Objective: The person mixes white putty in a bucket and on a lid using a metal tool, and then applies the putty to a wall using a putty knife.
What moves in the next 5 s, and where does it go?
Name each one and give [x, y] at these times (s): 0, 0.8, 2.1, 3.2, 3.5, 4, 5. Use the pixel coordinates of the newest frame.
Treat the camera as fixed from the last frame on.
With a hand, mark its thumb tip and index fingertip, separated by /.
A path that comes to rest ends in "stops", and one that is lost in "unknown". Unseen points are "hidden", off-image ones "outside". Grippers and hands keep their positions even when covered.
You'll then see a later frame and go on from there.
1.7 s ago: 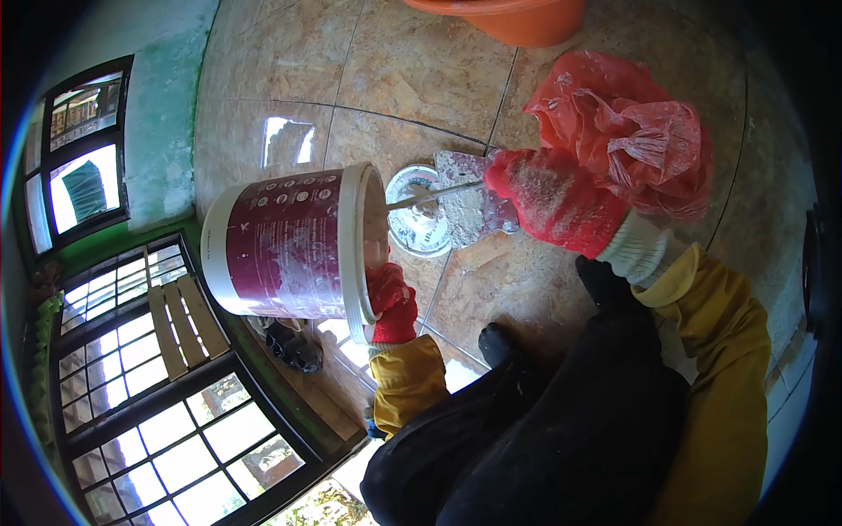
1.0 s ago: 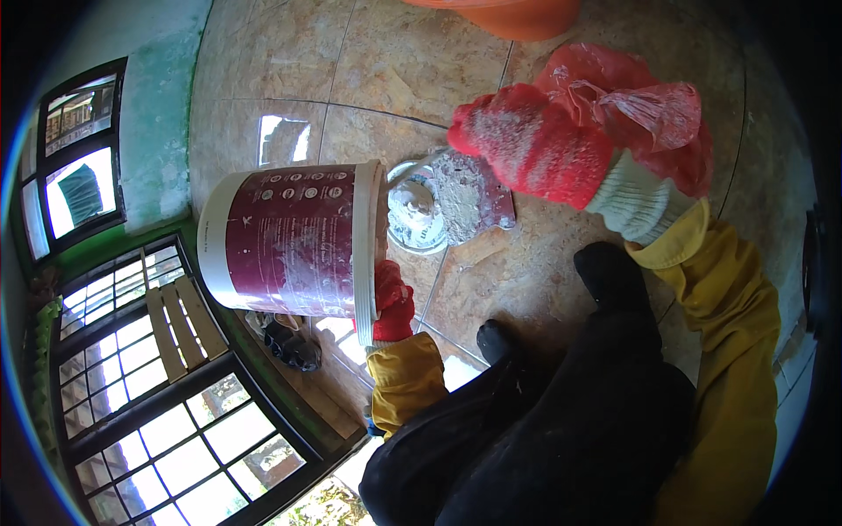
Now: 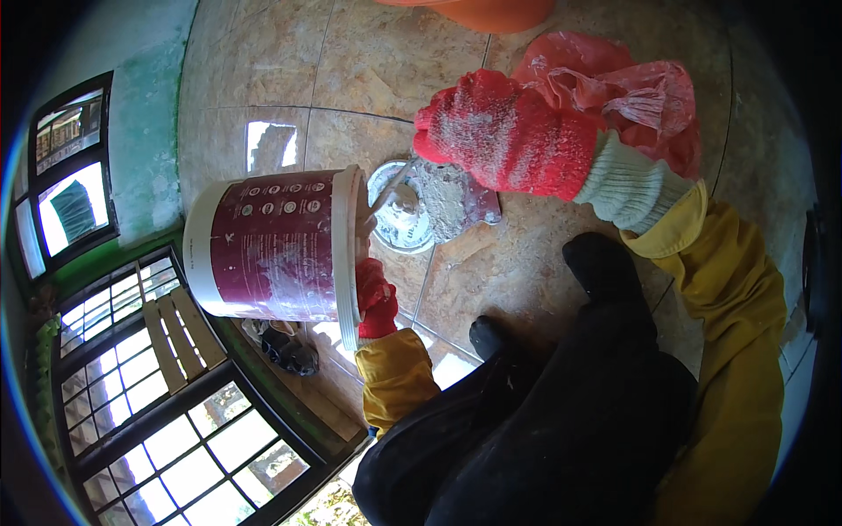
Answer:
white paint bucket with maroon label: [280, 250] [279, 245] [283, 242] [291, 232] stops
metal mixing rod: [391, 188] [396, 184] [410, 187] [407, 202] [406, 207] [421, 165] [429, 209]
left hand: [358, 274]/[356, 266] [382, 274]/[377, 261] [371, 273]/[374, 263] [369, 264]/[371, 255] [380, 267]/[378, 255] [386, 264]/[373, 246] [350, 266]/[351, 260]
right hand: [456, 135]/[439, 130] [473, 130]/[460, 126] [510, 156]/[467, 133] [420, 187]/[415, 175] [492, 171]/[481, 157] [507, 173]/[477, 147] [508, 193]/[506, 191]

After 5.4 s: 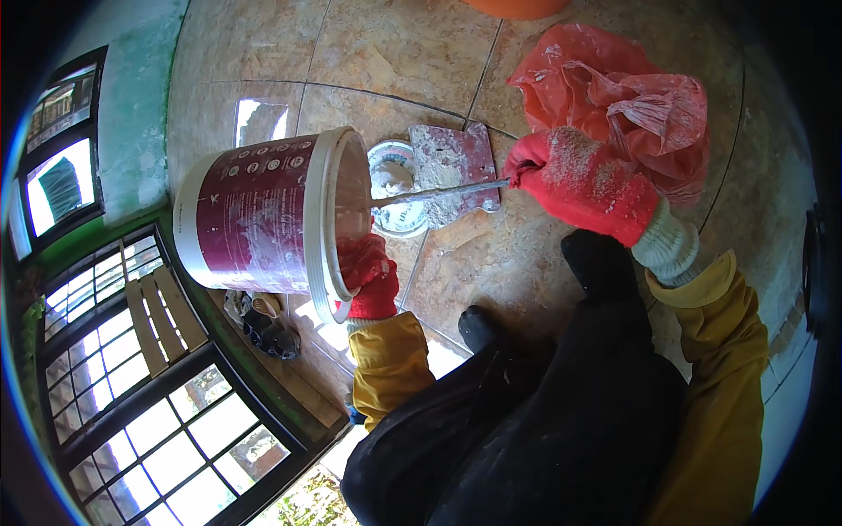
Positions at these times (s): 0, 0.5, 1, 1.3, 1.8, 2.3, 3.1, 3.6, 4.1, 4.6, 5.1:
white paint bucket with maroon label: [275, 216] [277, 214] [277, 224] [276, 225] [272, 226] [278, 225] [305, 219] [297, 233] [286, 253] [280, 283] [280, 283]
metal mixing rod: [433, 193] [429, 162] [403, 157] [408, 174] [406, 171] [409, 195] [444, 193] [440, 181] [387, 169] [429, 108] [443, 85]
left hand: [373, 252]/[367, 239] [375, 250]/[360, 237] [355, 252]/[354, 233] [365, 255]/[353, 245] [339, 261]/[338, 247] [357, 259]/[350, 249] [362, 223]/[349, 237] [355, 211]/[330, 236] [336, 220]/[305, 250] [391, 264]/[371, 253] [459, 211]/[505, 206]
right hand: [522, 182]/[519, 178] [499, 149]/[489, 143] [481, 147]/[466, 141] [489, 173]/[474, 156] [483, 167]/[467, 150] [487, 185]/[476, 179] [525, 194]/[521, 192] [520, 194]/[511, 191] [455, 172]/[447, 167] [506, 138]/[495, 129] [515, 109]/[507, 105]

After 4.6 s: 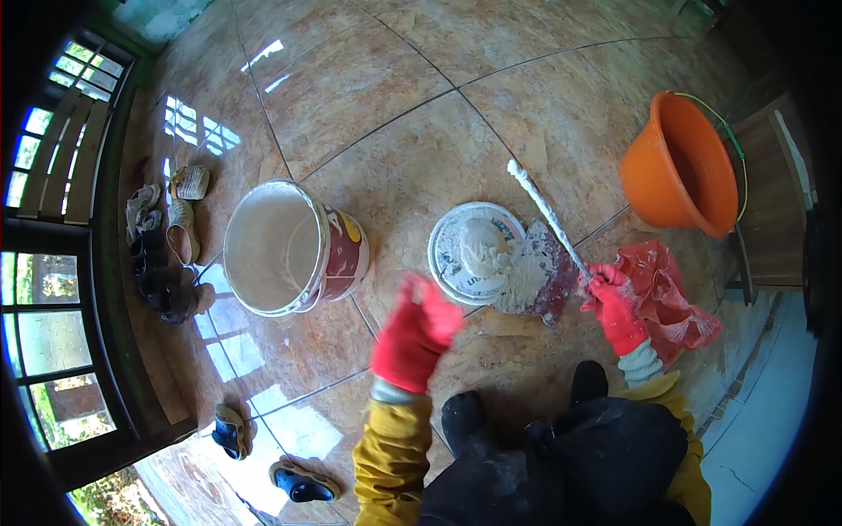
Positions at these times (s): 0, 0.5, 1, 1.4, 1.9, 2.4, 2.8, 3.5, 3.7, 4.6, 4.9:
metal mixing rod: [550, 217] [550, 203] [562, 224] [588, 227] [549, 259] [537, 270] [546, 277] [540, 271] [543, 277] [543, 277] [558, 300]
flat maroon putty scraper: [537, 275] [529, 274] [531, 294] [528, 304] [522, 328] [521, 336] [511, 330] [515, 322] [512, 321] [512, 320] [503, 319]
left hand: [444, 316]/[439, 296] [520, 306]/[538, 319] [526, 325]/[517, 304] [465, 337]/[487, 292] [458, 305]/[460, 256] [458, 301]/[467, 250] [453, 299]/[456, 245] [451, 290]/[452, 237] [450, 290]/[451, 238] [445, 287]/[450, 236] [442, 287]/[443, 236]
right hand: [590, 281]/[584, 269] [583, 259]/[579, 251] [589, 289]/[586, 279] [614, 299]/[611, 283] [588, 302]/[588, 285] [578, 301]/[582, 287] [582, 309]/[586, 298] [576, 303]/[572, 293] [576, 306]/[572, 297] [578, 308]/[572, 300] [587, 319]/[580, 312]

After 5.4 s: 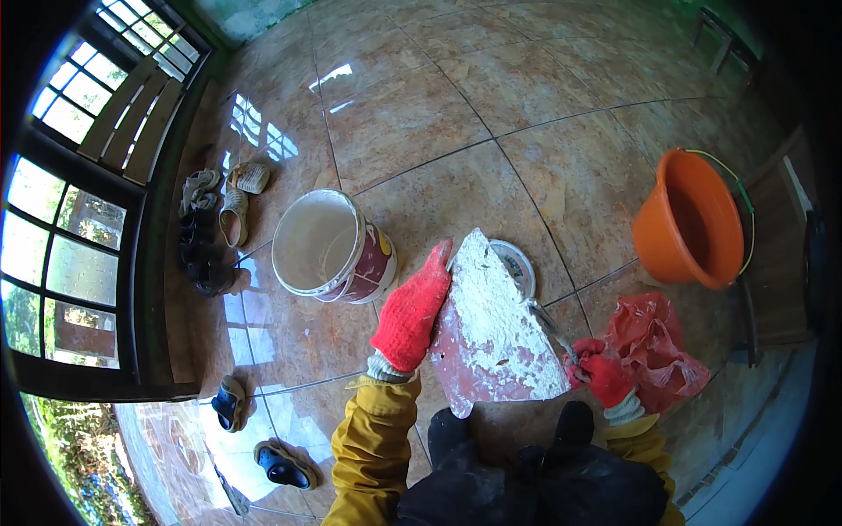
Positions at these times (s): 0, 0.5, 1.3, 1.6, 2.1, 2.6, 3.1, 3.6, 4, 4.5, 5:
metal mixing rod: [553, 330] [553, 285] [576, 318] [571, 309] [564, 306] [565, 311] [571, 323] [518, 302] [490, 306] [480, 318] [515, 314]
flat maroon putty scraper: [493, 327] [472, 317] [470, 295] [472, 287] [483, 299] [485, 319] [473, 326] [459, 332] [437, 321] [448, 296] [455, 289]
left hand: [445, 292]/[448, 249] [416, 278]/[401, 242] [394, 289]/[389, 242] [399, 285]/[393, 237] [408, 283]/[403, 237] [431, 285]/[432, 239] [440, 292]/[436, 242] [460, 296]/[445, 251] [438, 298]/[459, 262] [423, 269]/[443, 245] [424, 267]/[404, 232]
right hand: [580, 358]/[572, 355] [599, 362]/[590, 351] [656, 376]/[654, 361] [642, 375]/[640, 361] [635, 365]/[632, 350] [629, 346]/[626, 338] [636, 348]/[635, 341] [577, 371]/[577, 353] [537, 386]/[540, 368] [515, 403]/[518, 387] [552, 390]/[556, 376]

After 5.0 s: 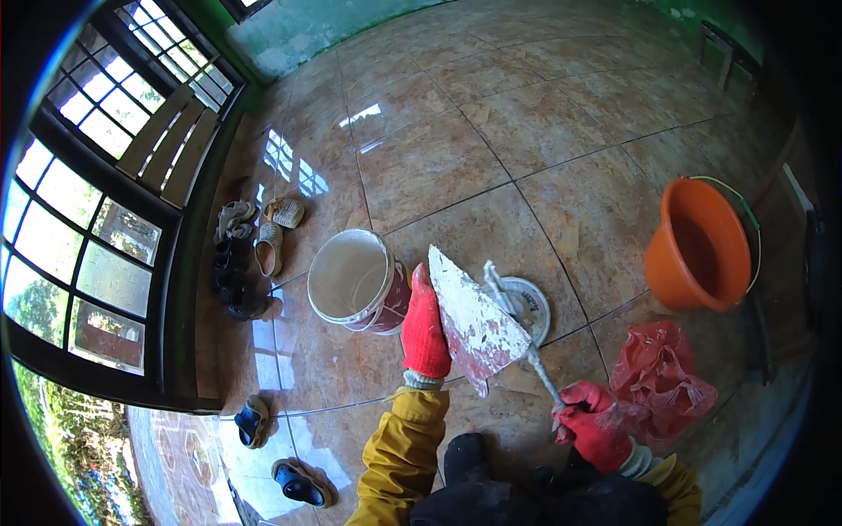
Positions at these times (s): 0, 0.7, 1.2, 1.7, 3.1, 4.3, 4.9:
white paint bucket with maroon label: [358, 281] [358, 281] [358, 281] [358, 281] [358, 281] [415, 274] [437, 257]
metal mixing rod: [526, 342] [554, 338] [592, 333] [553, 353] [533, 352] [473, 285] hidden
flat maroon putty scraper: [472, 320] [461, 345] [467, 352] [468, 343] [458, 345] stops
left hand: [444, 300]/[426, 268] [429, 313]/[423, 280] [441, 330]/[447, 313] [441, 320]/[444, 308] [446, 320]/[447, 308] [387, 260]/[391, 246] [424, 216]/[421, 208]
right hand: [560, 412]/[563, 399] [606, 376]/[607, 367] [616, 391]/[619, 384] [596, 401]/[597, 393] [576, 397]/[573, 391] [497, 290]/[494, 280] [495, 266]/[492, 262]

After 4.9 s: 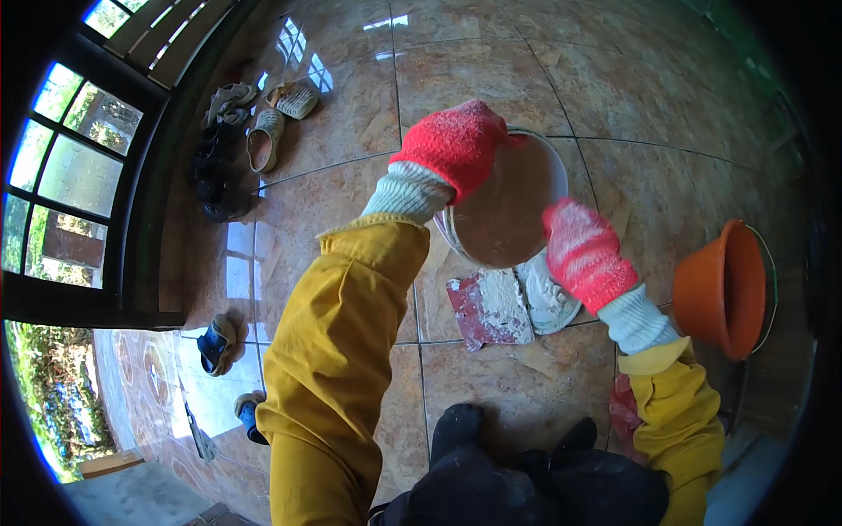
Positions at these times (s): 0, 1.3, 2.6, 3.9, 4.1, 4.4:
white paint bucket with maroon label: [501, 199] [496, 196] [508, 204] [508, 220] stops
metal mixing rod: hidden [536, 224] hidden [509, 273] [505, 263] [543, 235]
left hand: [509, 146]/[500, 134] [528, 146]/[508, 139] [559, 137]/[538, 131] [540, 164]/[526, 146] [539, 164]/[525, 144] [552, 168]/[540, 149]
right hand: [558, 230]/[553, 223] [554, 243]/[548, 236] [553, 229]/[553, 214] [525, 300]/[525, 286] [519, 292]/[517, 281] [547, 270]/[543, 256]

